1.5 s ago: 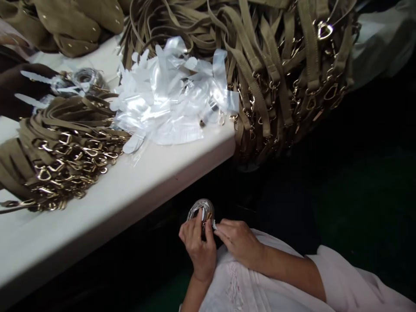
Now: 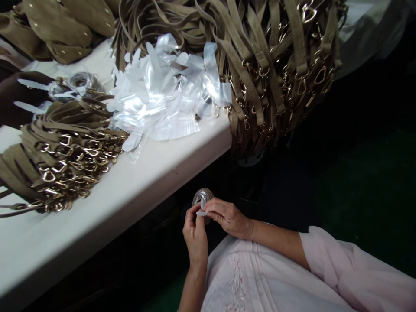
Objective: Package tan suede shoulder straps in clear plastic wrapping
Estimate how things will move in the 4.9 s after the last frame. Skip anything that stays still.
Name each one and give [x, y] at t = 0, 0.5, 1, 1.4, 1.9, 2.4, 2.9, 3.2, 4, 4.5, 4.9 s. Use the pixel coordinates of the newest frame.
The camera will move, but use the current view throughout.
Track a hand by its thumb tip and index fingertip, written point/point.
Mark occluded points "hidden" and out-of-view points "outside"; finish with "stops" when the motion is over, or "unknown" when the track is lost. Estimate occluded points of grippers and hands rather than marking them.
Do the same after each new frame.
coiled tan strap in clear plastic wrap: [203, 202] [205, 201] [207, 200] [204, 201] [204, 200] [203, 202] [203, 201] [196, 204] [199, 213] [200, 220] [190, 221]
white serrated plastic tie: [202, 210] [202, 211] [207, 208] [209, 204] [214, 198] [218, 192] [220, 192] [215, 197] [207, 219] [207, 228] [205, 210]
left hand: [201, 210]/[201, 204] [204, 204]/[206, 200] [204, 203]/[207, 197] [208, 208]/[213, 204] [213, 208]/[209, 197] [214, 212]/[207, 200] [212, 214]/[205, 202] [204, 217]/[200, 205] [198, 228]/[203, 219] [199, 231]/[203, 223] [184, 226]/[191, 220]
right hand: [208, 216]/[202, 214] [209, 215]/[203, 215] [213, 210]/[207, 210] [214, 204]/[210, 207] [218, 199]/[215, 202] [219, 191]/[219, 195] [215, 195]/[214, 197] [208, 205]/[208, 207] [197, 235]/[204, 237] [201, 246]/[202, 245] [214, 219]/[203, 213]

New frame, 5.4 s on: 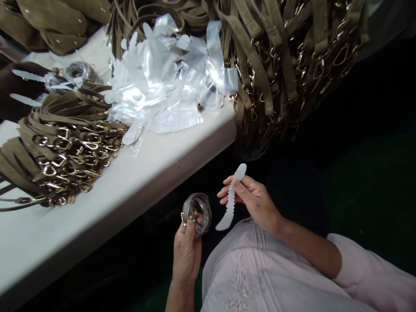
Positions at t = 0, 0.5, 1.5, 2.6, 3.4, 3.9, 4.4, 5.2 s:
coiled tan strap in clear plastic wrap: [197, 213] [202, 215] [200, 214] [215, 207] [213, 215] [211, 216] [201, 212] [207, 207]
white serrated plastic tie: [231, 198] [229, 190] [234, 190] [201, 209] [212, 218] [209, 220] [216, 222] [209, 217]
left hand: [191, 219]/[200, 216] [197, 218]/[206, 217] [200, 216]/[204, 211] [221, 216]/[211, 207] [200, 212]/[194, 205] [198, 216]/[195, 220] [213, 222]/[216, 221] [210, 220]/[211, 211]
right hand: [234, 181]/[225, 184] [231, 184]/[228, 189] [222, 193]/[226, 188] [214, 222]/[213, 218] [212, 217]/[209, 220] [211, 216]/[208, 220] [203, 213]/[207, 220] [211, 205]/[209, 214]

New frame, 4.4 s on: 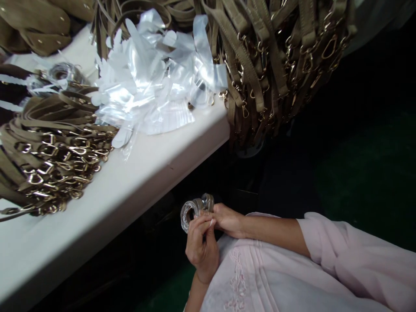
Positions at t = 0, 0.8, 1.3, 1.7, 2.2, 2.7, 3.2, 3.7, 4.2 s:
coiled tan strap in clear plastic wrap: [196, 212] [203, 207] [191, 212] [183, 205] [188, 198] [192, 191] [193, 190] [190, 190] [193, 192]
white serrated plastic tie: [211, 222] [205, 218] [189, 219] [184, 214] [189, 205] [202, 190] [198, 191] [189, 199] [189, 195]
left hand: [209, 222]/[212, 221] [206, 220]/[207, 211] [195, 217]/[194, 212] [188, 211]/[186, 208] [192, 202]/[191, 199] [200, 191]/[201, 189] [197, 192]/[199, 189] [192, 200]/[192, 195] [190, 199]/[188, 196]
right hand: [198, 213]/[203, 221] [206, 205]/[206, 214] [201, 217]/[195, 220] [189, 212]/[193, 213] [200, 201]/[201, 198] [212, 203]/[205, 202] [208, 202]/[202, 206] [191, 195]/[190, 197] [192, 195]/[192, 196]

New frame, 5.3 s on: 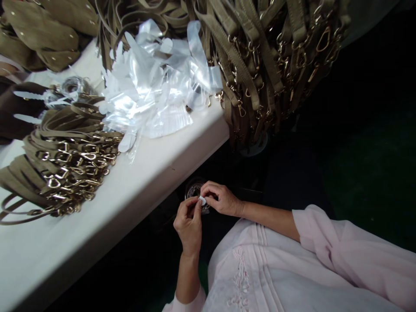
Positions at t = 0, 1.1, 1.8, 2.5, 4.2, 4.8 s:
coiled tan strap in clear plastic wrap: [197, 194] [195, 193] [195, 190] [192, 191] [187, 202] [170, 208]
white serrated plastic tie: [202, 201] [200, 201] [200, 201] [194, 205] [213, 221] [185, 221]
left hand: [200, 202]/[198, 200] [195, 203]/[196, 205] [195, 207]/[194, 208] [191, 205]/[193, 206] [170, 195]/[167, 181] [147, 210]/[162, 196]
right hand: [204, 198]/[203, 199] [202, 201]/[205, 207] [207, 197]/[211, 201] [203, 203]/[210, 209] [188, 204]/[184, 190] [173, 208]/[160, 197]

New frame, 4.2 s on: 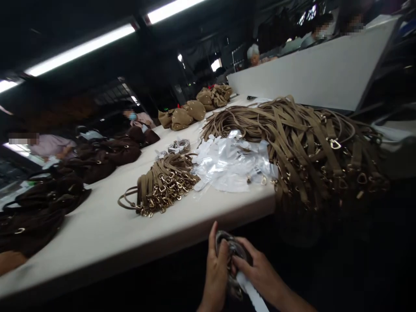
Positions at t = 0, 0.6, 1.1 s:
coiled tan strap in clear plastic wrap: [230, 256] [218, 252] [221, 211]
white serrated plastic tie: [250, 292] [228, 273] [229, 219]
left hand: [224, 240]/[216, 228] [209, 243]/[213, 238] [177, 217]/[190, 214]
right hand: [233, 258]/[228, 242] [220, 253]/[212, 238] [221, 195]/[218, 185]

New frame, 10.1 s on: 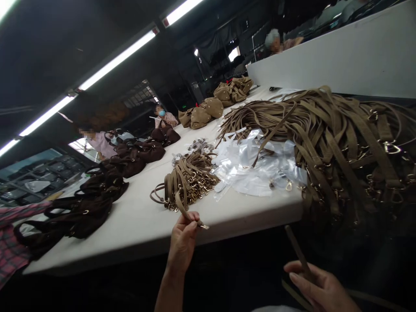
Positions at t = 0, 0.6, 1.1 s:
short tan suede strap with buckle and clasp: [185, 211] [246, 255] [252, 259]
long tan suede strap: [304, 267] [313, 298] [321, 294]
left hand: [197, 222]/[194, 220] [275, 277]/[267, 279] [272, 271]/[269, 269]
right hand: [290, 272]/[285, 275] [289, 269]/[286, 272] [289, 282]/[286, 280]

